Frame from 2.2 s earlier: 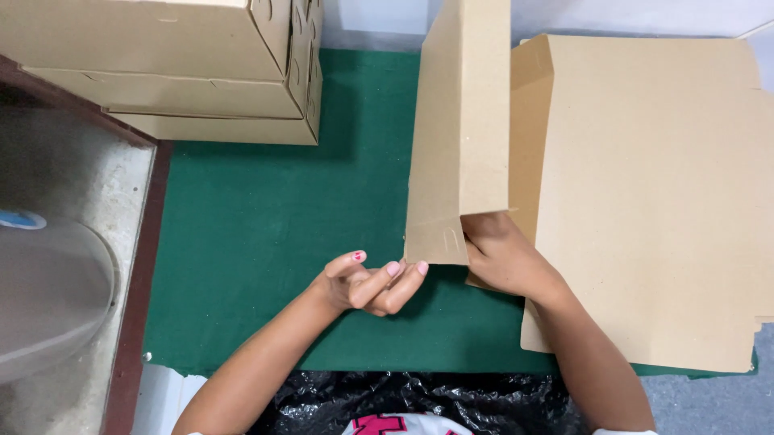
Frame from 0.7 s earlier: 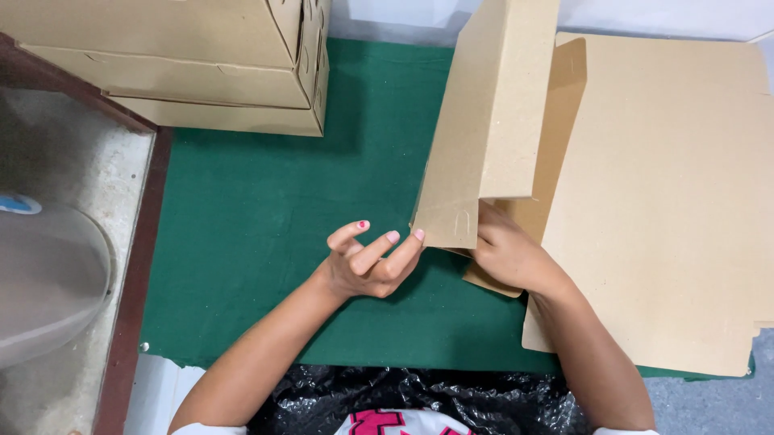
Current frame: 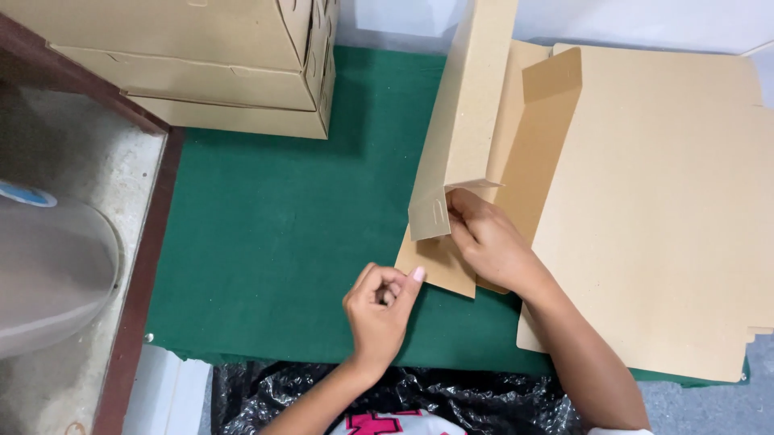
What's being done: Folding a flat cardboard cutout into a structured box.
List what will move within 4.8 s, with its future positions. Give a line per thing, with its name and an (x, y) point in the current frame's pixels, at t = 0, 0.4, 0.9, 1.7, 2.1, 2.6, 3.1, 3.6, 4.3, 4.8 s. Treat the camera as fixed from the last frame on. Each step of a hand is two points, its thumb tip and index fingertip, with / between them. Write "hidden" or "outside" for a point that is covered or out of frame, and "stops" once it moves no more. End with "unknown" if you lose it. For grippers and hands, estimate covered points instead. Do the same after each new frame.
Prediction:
brown cardboard cutout box with lid: (486, 163) (488, 166) (487, 157) (483, 154) (481, 152) (476, 153) (484, 159) (480, 157) (482, 149) (482, 146)
left hand: (419, 273)/(407, 292) (417, 280)/(409, 279) (430, 246)/(423, 237) (423, 257)/(417, 252) (423, 259)/(415, 251) (421, 255)/(417, 248) (419, 246)/(403, 238) (413, 252)/(407, 244) (413, 236)/(409, 229) (403, 241)/(401, 226)
right hand: (454, 215)/(452, 226) (458, 220)/(457, 232) (437, 223)/(439, 239) (447, 223)/(429, 222) (438, 227)/(427, 228) (441, 230)/(439, 240) (447, 237)/(434, 237) (438, 232)/(426, 220) (438, 230)/(428, 227) (420, 237)/(429, 223)

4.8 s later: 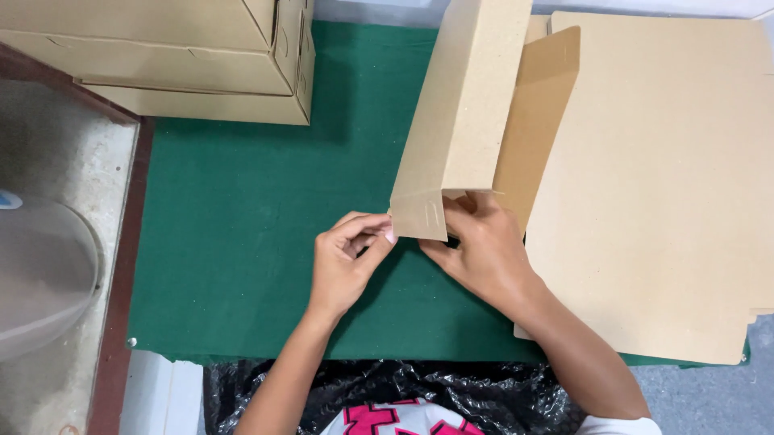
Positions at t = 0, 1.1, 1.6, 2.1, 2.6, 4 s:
left hand: (396, 235)/(393, 220) (394, 211)/(400, 213) (399, 210)/(398, 196) (399, 216)/(394, 193) (457, 293)/(467, 287) (428, 231)/(438, 218)
right hand: (414, 231)/(423, 216) (439, 226)/(439, 236) (434, 221)/(439, 233) (420, 227)/(434, 240) (546, 267)/(499, 251) (511, 238)/(502, 232)

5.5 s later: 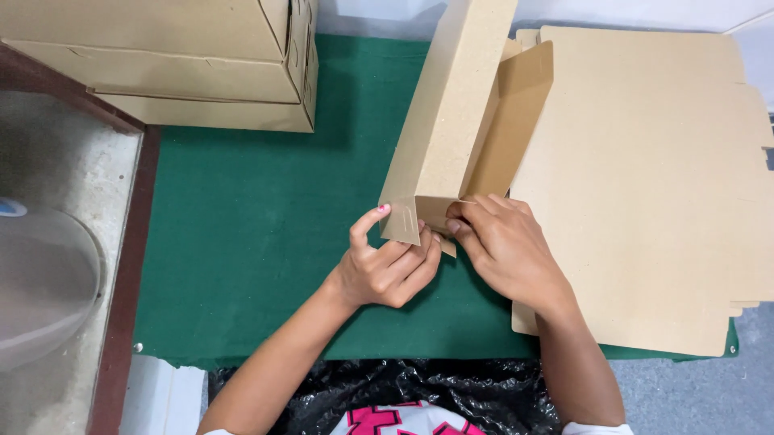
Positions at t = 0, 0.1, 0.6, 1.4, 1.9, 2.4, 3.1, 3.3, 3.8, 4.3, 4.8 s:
brown cardboard cutout box with lid: (462, 133) (462, 133) (452, 134) (451, 137) (447, 134) (450, 131) (449, 131) (446, 133) (456, 126) (447, 129) (443, 125)
left hand: (430, 247)/(436, 244) (428, 248)/(433, 250) (430, 259)/(429, 278) (438, 255)/(432, 272) (428, 245)/(434, 257) (424, 241)/(435, 244) (430, 245)/(439, 256) (433, 242)/(440, 251) (427, 221)/(445, 197) (424, 221)/(429, 223) (419, 222)/(425, 223)
right hand: (453, 220)/(453, 226) (452, 219)/(457, 229) (448, 220)/(463, 241) (456, 214)/(464, 228) (443, 209)/(441, 221) (446, 214)/(447, 222) (446, 218)/(447, 221) (445, 217)/(445, 218) (446, 239)/(446, 216) (446, 234)/(447, 224) (443, 231)/(444, 226)

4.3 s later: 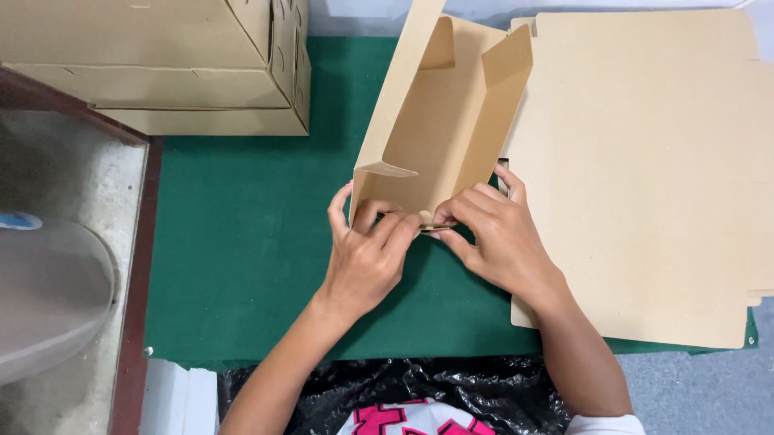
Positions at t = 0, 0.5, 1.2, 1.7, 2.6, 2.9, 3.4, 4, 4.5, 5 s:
brown cardboard cutout box with lid: (435, 127) (435, 126) (446, 114) (447, 111) (444, 120) (442, 116) (434, 117) (437, 125) (428, 134) (435, 136)
left hand: (414, 221)/(419, 223) (411, 222)/(416, 222) (398, 213)/(408, 225) (397, 204)/(413, 214) (393, 214)/(420, 196) (400, 215)/(423, 200) (347, 215)/(350, 198) (376, 214)/(367, 180) (437, 250)/(298, 183) (416, 238)/(321, 169)
right hand: (440, 233)/(441, 223) (437, 230)/(437, 224) (434, 214)/(437, 216) (430, 210)/(434, 207) (433, 204)/(434, 208) (447, 198)/(445, 200) (420, 208)/(421, 196) (402, 224)/(407, 209) (458, 241)/(443, 212) (443, 210)/(429, 228)

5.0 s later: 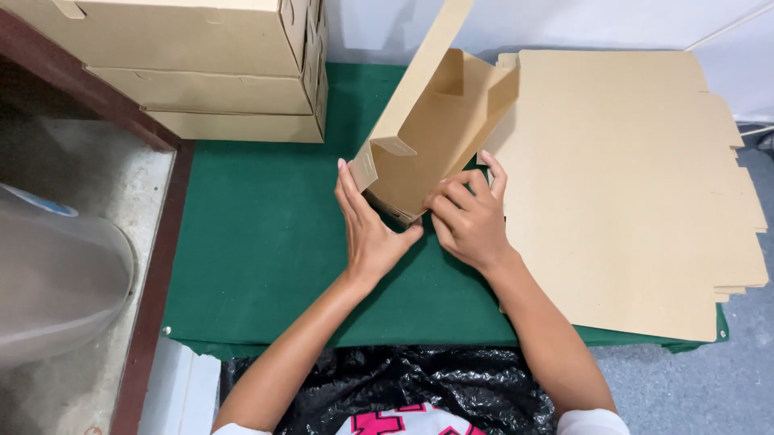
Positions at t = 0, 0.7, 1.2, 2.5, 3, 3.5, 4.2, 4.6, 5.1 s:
brown cardboard cutout box with lid: (435, 130) (408, 155) (424, 137) (430, 127) (397, 120) (401, 120) (416, 104) (418, 96) (427, 87)
left hand: (417, 226)/(339, 159) (331, 208)/(305, 129) (347, 177)/(313, 124) (408, 187)/(406, 178) (423, 187)/(418, 190) (426, 186)/(418, 187) (405, 178)/(409, 176) (403, 170)/(400, 175) (412, 166)/(406, 176)
right hand: (441, 195)/(430, 211) (511, 159)/(542, 120) (512, 170)/(515, 149) (478, 206)/(473, 194) (437, 206)/(427, 161) (442, 248)/(421, 221) (428, 173)/(424, 169) (426, 188)/(425, 187) (428, 167)/(422, 175)

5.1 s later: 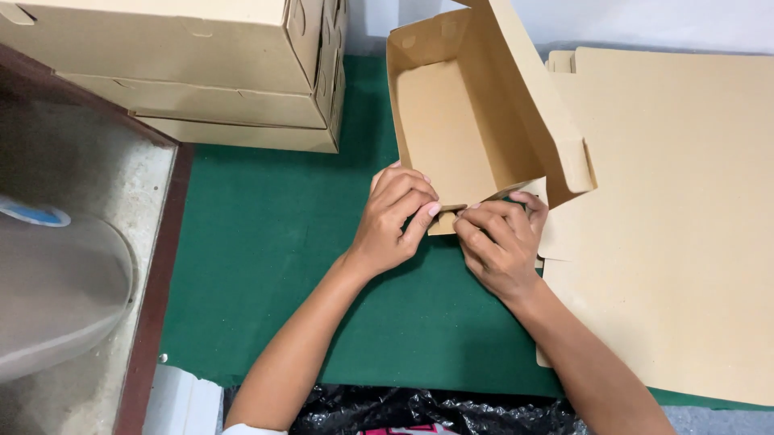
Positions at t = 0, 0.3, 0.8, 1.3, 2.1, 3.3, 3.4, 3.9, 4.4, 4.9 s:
brown cardboard cutout box with lid: (469, 118) (459, 121) (456, 121) (454, 122) (459, 123) (446, 127) (444, 127) (449, 131) (459, 129) (470, 129)
left hand: (442, 204)/(433, 212) (441, 204)/(434, 209) (437, 198)/(430, 211) (438, 199)/(429, 211) (441, 197)/(434, 208) (441, 192)/(430, 205) (440, 192)/(429, 205) (446, 203)/(435, 212) (442, 214)/(436, 218) (451, 235)/(447, 219)
right hand: (462, 211)/(454, 218) (467, 218)/(458, 224) (455, 226)/(454, 235) (454, 232)/(455, 236) (462, 214)/(457, 221) (450, 227)/(433, 233) (455, 218)/(445, 232) (453, 225)/(450, 234) (455, 222)/(457, 227) (470, 210)/(475, 225)

